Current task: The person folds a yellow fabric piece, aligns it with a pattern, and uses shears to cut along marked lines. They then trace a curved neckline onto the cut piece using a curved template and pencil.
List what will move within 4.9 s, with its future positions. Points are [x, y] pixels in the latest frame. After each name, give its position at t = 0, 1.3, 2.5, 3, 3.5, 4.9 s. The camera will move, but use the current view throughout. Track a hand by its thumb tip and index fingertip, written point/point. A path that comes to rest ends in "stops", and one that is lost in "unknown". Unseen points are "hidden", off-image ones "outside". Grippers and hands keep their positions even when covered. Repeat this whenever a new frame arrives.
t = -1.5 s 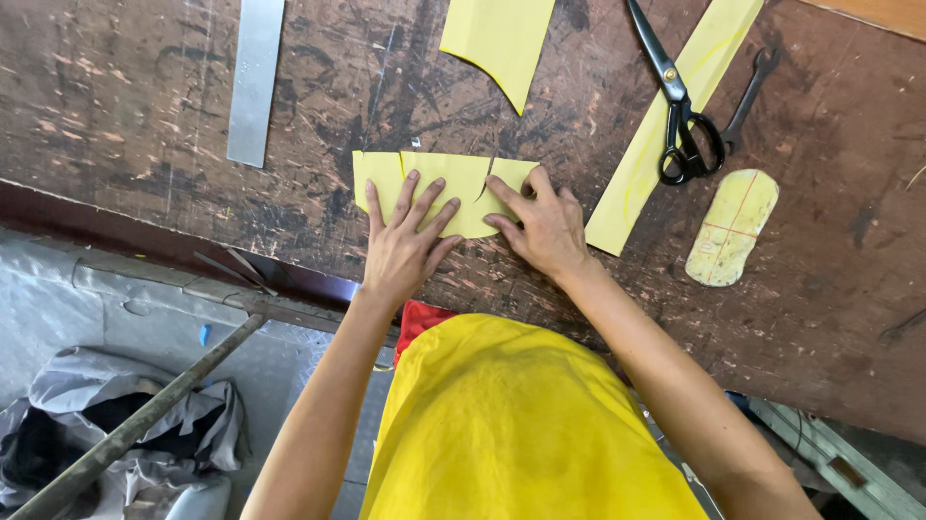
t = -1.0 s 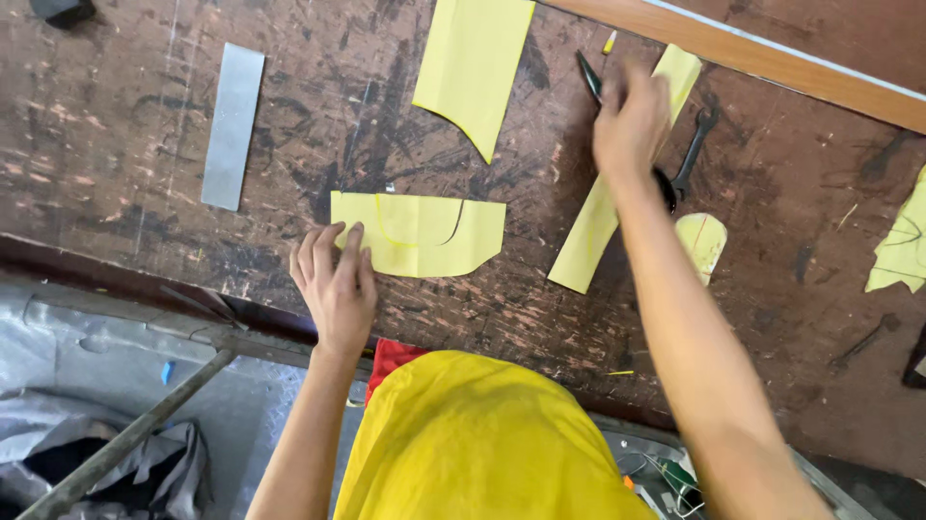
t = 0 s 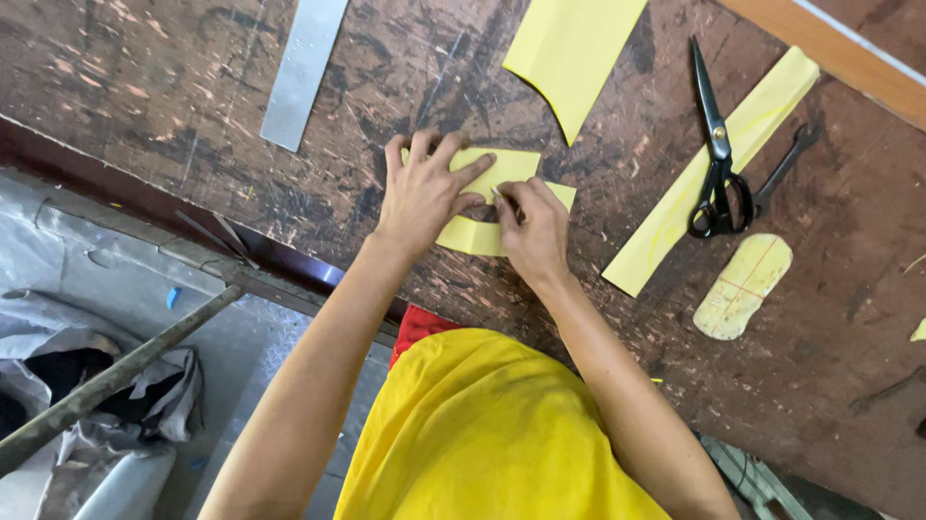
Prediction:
small yellow marking crayon: [496, 192] hidden [525, 174] hidden hidden [539, 227]
left hand: [479, 199]/[489, 154] [471, 198]/[486, 152] [505, 197]/[522, 154] [462, 178]/[480, 142] [445, 184]/[454, 149] [518, 244]/[554, 189]
right hand: [501, 197]/[502, 185] [499, 186]/[503, 185] [528, 184]/[529, 177] [524, 183]/[524, 174] [464, 187]/[462, 182] [544, 233]/[546, 226]

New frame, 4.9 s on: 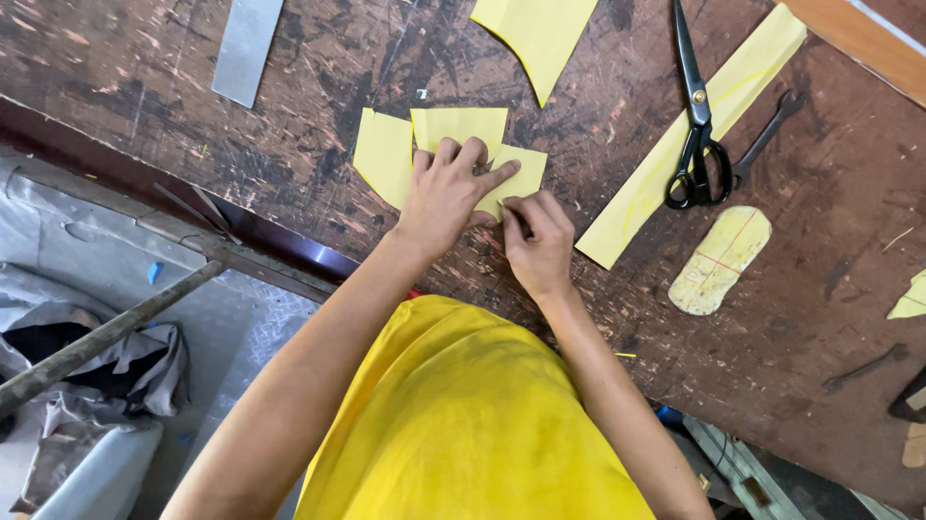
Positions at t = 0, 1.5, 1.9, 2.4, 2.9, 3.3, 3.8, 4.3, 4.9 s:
small yellow marking crayon: [502, 205] hidden hidden [484, 218] [496, 208] [505, 200] [516, 191] hidden hidden
left hand: [484, 224]/[517, 164] [483, 225]/[514, 158] [479, 226]/[514, 156] [374, 186]/[383, 149] [345, 204]/[352, 152] [346, 206]/[349, 152] [499, 219]/[522, 161] [497, 218]/[527, 162] [494, 217]/[524, 154]
right hand: [508, 211]/[509, 203] [515, 197]/[514, 192] [523, 215]/[526, 210] [479, 223]/[481, 210] [357, 178]/[361, 176] [382, 188]/[385, 180] [524, 193]/[529, 185] [529, 193]/[530, 185] [539, 181]/[542, 179]

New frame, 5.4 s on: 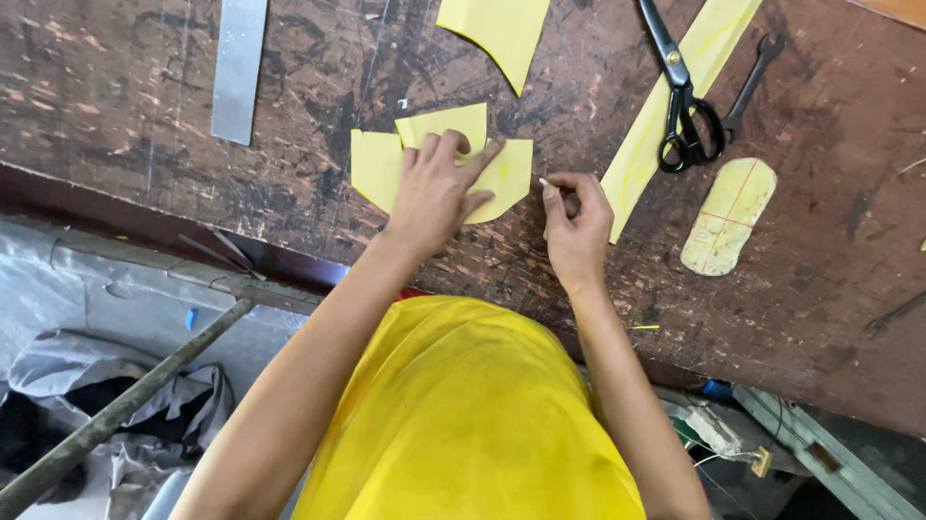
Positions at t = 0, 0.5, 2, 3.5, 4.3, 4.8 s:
U-shaped yellow fabric yoke: [383, 183] [383, 183] [406, 206] [421, 189] stops
small yellow marking crayon: [544, 182] hidden [460, 222] hidden hidden hidden
left hand: [482, 198]/[492, 141] [355, 200]/[357, 152] [395, 233]/[422, 208] [420, 214]/[438, 186] [418, 213]/[438, 186] [345, 176]/[342, 146]
right hand: [548, 190]/[550, 183] [399, 210]/[400, 199] [450, 228]/[456, 221] [445, 209]/[445, 205] [469, 199]/[470, 197] [579, 173]/[573, 162]

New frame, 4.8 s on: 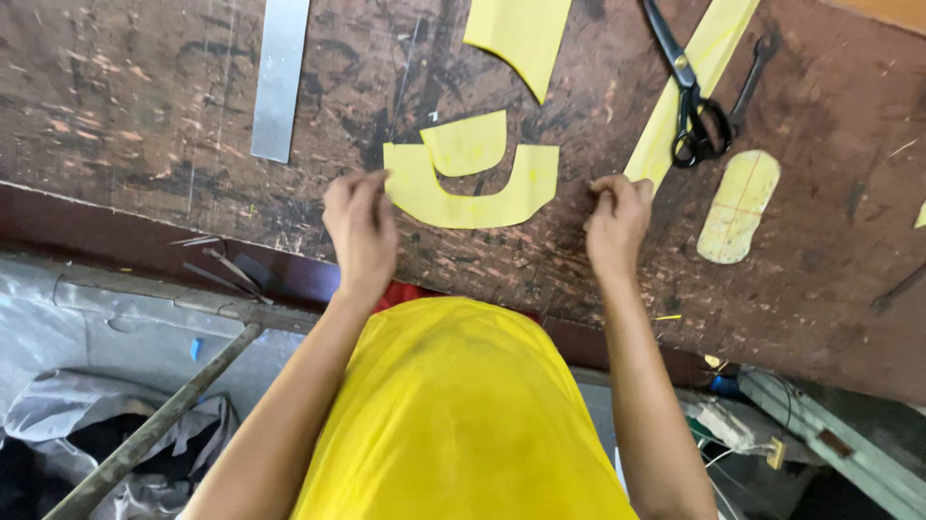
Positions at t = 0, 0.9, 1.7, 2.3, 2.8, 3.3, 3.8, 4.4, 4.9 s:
U-shaped yellow fabric yoke: [472, 211] [501, 222] [507, 222] [514, 220] [518, 224] [519, 224] [510, 226] [491, 223] [478, 222]
small rounded yellow fabric cutout: [466, 143] [515, 166] [493, 172] [496, 171] [496, 178] [493, 172] [487, 171] [485, 171] [475, 173]
left hand: [392, 201]/[390, 174] [512, 231]/[443, 201] [494, 212]/[477, 184] [521, 225]/[498, 184] [509, 232]/[500, 194] [504, 231]/[499, 195] [503, 230]/[497, 193] [483, 251]/[482, 216] [451, 218]/[448, 185]
right hand: [607, 188]/[601, 178] [531, 194]/[520, 155] [532, 201]/[521, 166] [533, 201]/[521, 168] [541, 198]/[532, 164] [542, 198]/[536, 161] [525, 207]/[522, 173] [519, 208]/[518, 174] [517, 206]/[517, 173]

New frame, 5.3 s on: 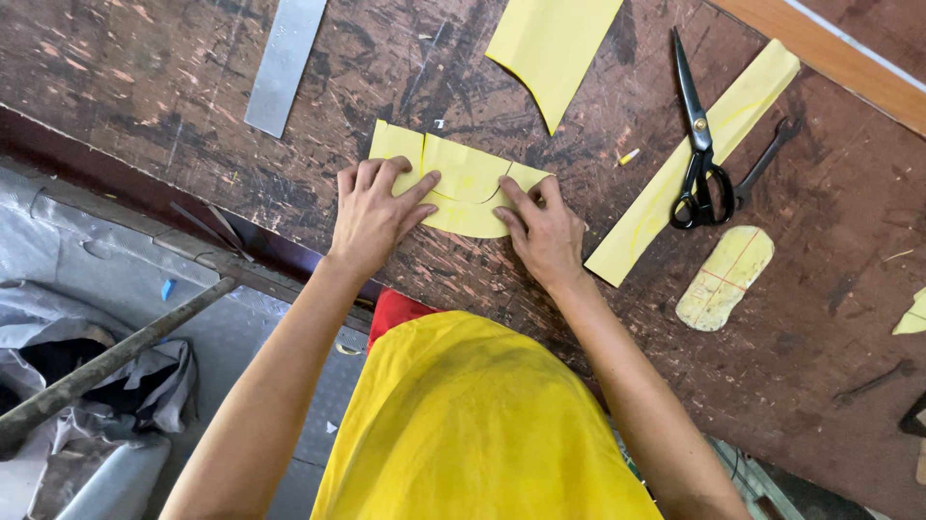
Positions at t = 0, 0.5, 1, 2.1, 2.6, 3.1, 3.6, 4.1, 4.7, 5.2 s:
U-shaped yellow fabric yoke: [454, 217] [459, 221] [450, 241] [488, 193] [482, 190] [511, 201] [615, 252] [624, 271] [565, 270] [582, 266]
small rounded yellow fabric cutout: [464, 169] [471, 176] [460, 204] [517, 162] [530, 168] [607, 181] hidden hidden hidden hidden
large yellow fabric panel with curved edge: [553, 46] [553, 46] [553, 46] [553, 46] [553, 46] [553, 46] [553, 46] [553, 46] [580, 41] [636, 209]
left hand: [432, 212]/[436, 177] [429, 204]/[419, 164] [487, 221]/[421, 184] [515, 224]/[468, 166] [461, 194]/[451, 177] [489, 212]/[443, 121] [616, 260]/[606, 217] [641, 200]/[629, 154] [535, 88]/[537, 65] [589, 174]/[585, 61]
right hand: [496, 213]/[502, 182] [542, 206]/[554, 175] [546, 231]/[572, 190] [530, 182]/[548, 133] [538, 192]/[541, 140] [623, 184]/[631, 172] [634, 269]/[638, 249] [651, 272]/[644, 261] [587, 265]/[594, 269] [672, 227]/[716, 164]

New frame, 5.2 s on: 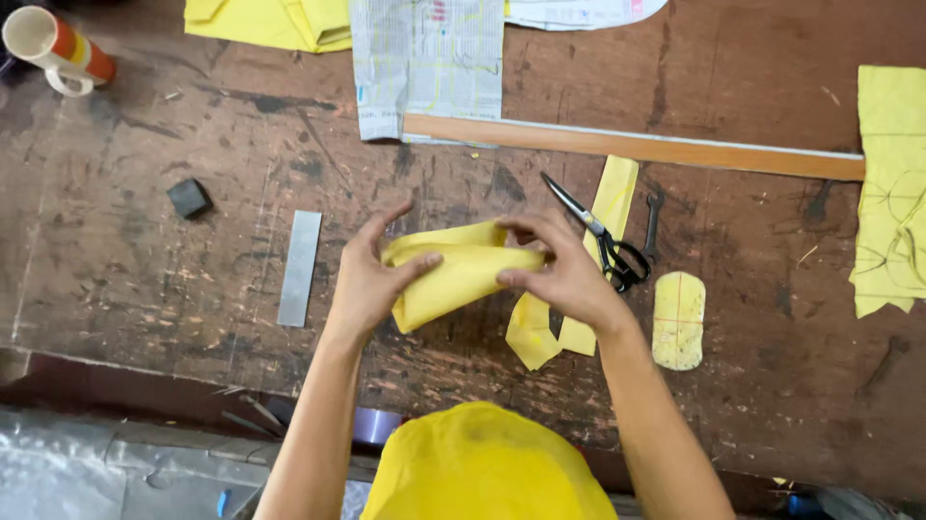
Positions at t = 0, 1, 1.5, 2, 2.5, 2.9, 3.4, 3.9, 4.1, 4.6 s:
U-shaped yellow fabric yoke: [531, 335] [531, 335] [531, 335] [540, 330] [548, 289] [483, 285] [415, 275] [417, 237] [423, 237] [409, 234]
small rounded yellow fabric cutout: hidden hidden hidden [556, 297] [620, 285] stops
large yellow fabric panel with curved edge: [460, 272] [424, 285] [422, 281] [427, 284] [427, 284] [427, 284] [427, 284] [427, 284] [419, 292] [418, 294]
left hand: [428, 262]/[406, 208] [446, 294]/[438, 257] [455, 300]/[448, 261] [524, 298]/[527, 268] [539, 280]/[526, 269] [468, 286]/[461, 291] [361, 255]/[325, 223] [365, 241]/[362, 216] [400, 267]/[403, 234] [433, 286]/[415, 245]
right hand: [506, 274]/[517, 229] [485, 304]/[486, 276] [537, 288]/[546, 257] [568, 291]/[570, 270] [631, 274]/[653, 256] [514, 285]/[510, 276] [459, 253]/[465, 236] [473, 204]/[480, 175] [463, 228]/[469, 201] [449, 278]/[466, 246]

